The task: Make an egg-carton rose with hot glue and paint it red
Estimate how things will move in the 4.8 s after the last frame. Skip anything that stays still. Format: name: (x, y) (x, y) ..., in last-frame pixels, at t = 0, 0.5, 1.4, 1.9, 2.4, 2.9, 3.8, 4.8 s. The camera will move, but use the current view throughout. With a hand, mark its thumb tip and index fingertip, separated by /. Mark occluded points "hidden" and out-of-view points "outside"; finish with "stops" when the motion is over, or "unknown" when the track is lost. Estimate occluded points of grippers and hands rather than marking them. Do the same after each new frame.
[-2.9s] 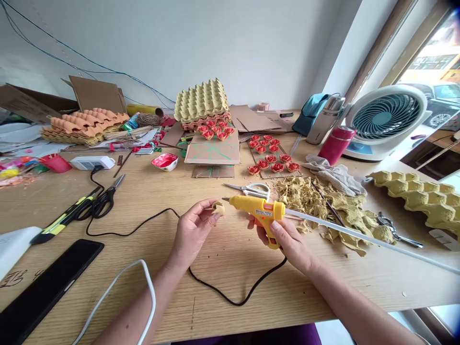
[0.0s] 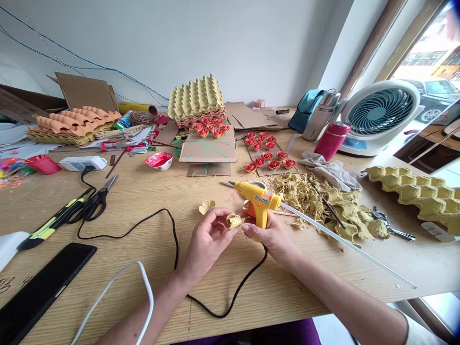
rolled yellow egg-carton rose bud: (234, 221) (235, 224) (234, 228) (234, 229) stops
left hand: (236, 227)/(233, 218) (237, 230)/(237, 222) (235, 235)/(234, 230) (232, 234)/(234, 230) (234, 235)/(233, 233) stops
right hand: (242, 226)/(245, 212) (240, 227)/(244, 215) (239, 232)/(242, 220) (240, 232)/(241, 221) (241, 232)/(240, 224) stops

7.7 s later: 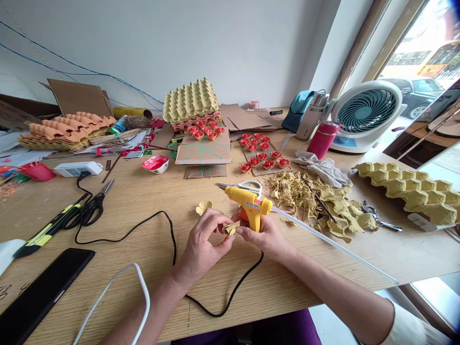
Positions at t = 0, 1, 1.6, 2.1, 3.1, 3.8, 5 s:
right hand: (234, 232)/(237, 221) (234, 232)/(237, 222) (235, 229)/(237, 219) (236, 229)/(238, 219) (240, 224)/(241, 219) (240, 227)/(240, 224) (240, 222)/(241, 223)

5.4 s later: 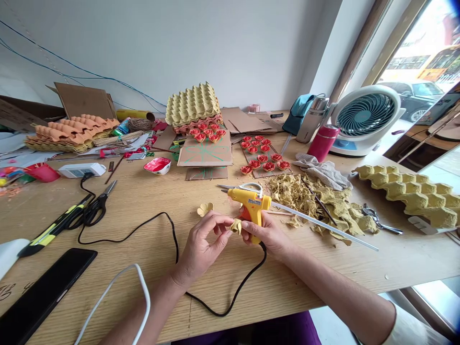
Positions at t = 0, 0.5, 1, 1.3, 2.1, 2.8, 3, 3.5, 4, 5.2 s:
yellow hot glue gun: (252, 202) (253, 202) (253, 203) (252, 203) (252, 202) (247, 206) (250, 203) (250, 206) (246, 218) (245, 218)
rolled yellow egg-carton rose bud: (236, 226) (236, 227) (237, 227) (237, 227) (236, 226) (237, 234) (224, 221) (206, 209) stops
left hand: (228, 229)/(233, 227) (228, 230)/(234, 227) (228, 230)/(235, 227) (228, 231)/(235, 228) (229, 232)/(236, 224) (232, 237)/(241, 225) (224, 227)/(227, 219) (211, 211)/(207, 204) stops
right hand: (241, 222)/(242, 220) (242, 222)/(241, 221) (242, 222)/(243, 223) (241, 222)/(243, 222) (241, 222)/(243, 227) (240, 223)/(240, 225) (246, 215)/(240, 222) (257, 214)/(238, 222) (251, 227)/(234, 232) (247, 233)/(238, 239)

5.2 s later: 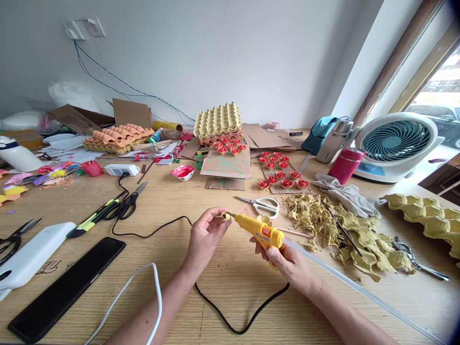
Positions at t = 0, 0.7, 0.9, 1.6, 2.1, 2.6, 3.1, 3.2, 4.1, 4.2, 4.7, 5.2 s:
yellow hot glue gun: (263, 232) (263, 233) (256, 234) (277, 213) (271, 215) (269, 216) stops
rolled yellow egg-carton rose bud: (226, 216) (225, 217) (228, 219) (245, 233) (249, 239) (249, 241) (250, 240) (250, 239) (250, 244) stops
left hand: (232, 220)/(226, 213) (232, 220)/(225, 214) (232, 223)/(227, 217) (245, 239)/(247, 230) (249, 244)/(250, 239) (248, 244)/(251, 242) (249, 243)/(251, 238) (250, 244)/(250, 238) (248, 247)/(251, 245) stops
right hand: (266, 247)/(255, 252) (266, 248)/(256, 254) (258, 249)/(254, 252) (263, 231)/(265, 222) (256, 240)/(258, 230) (257, 241)/(258, 230) (257, 241)/(257, 229) (257, 241)/(257, 230) (258, 243)/(257, 229) stops

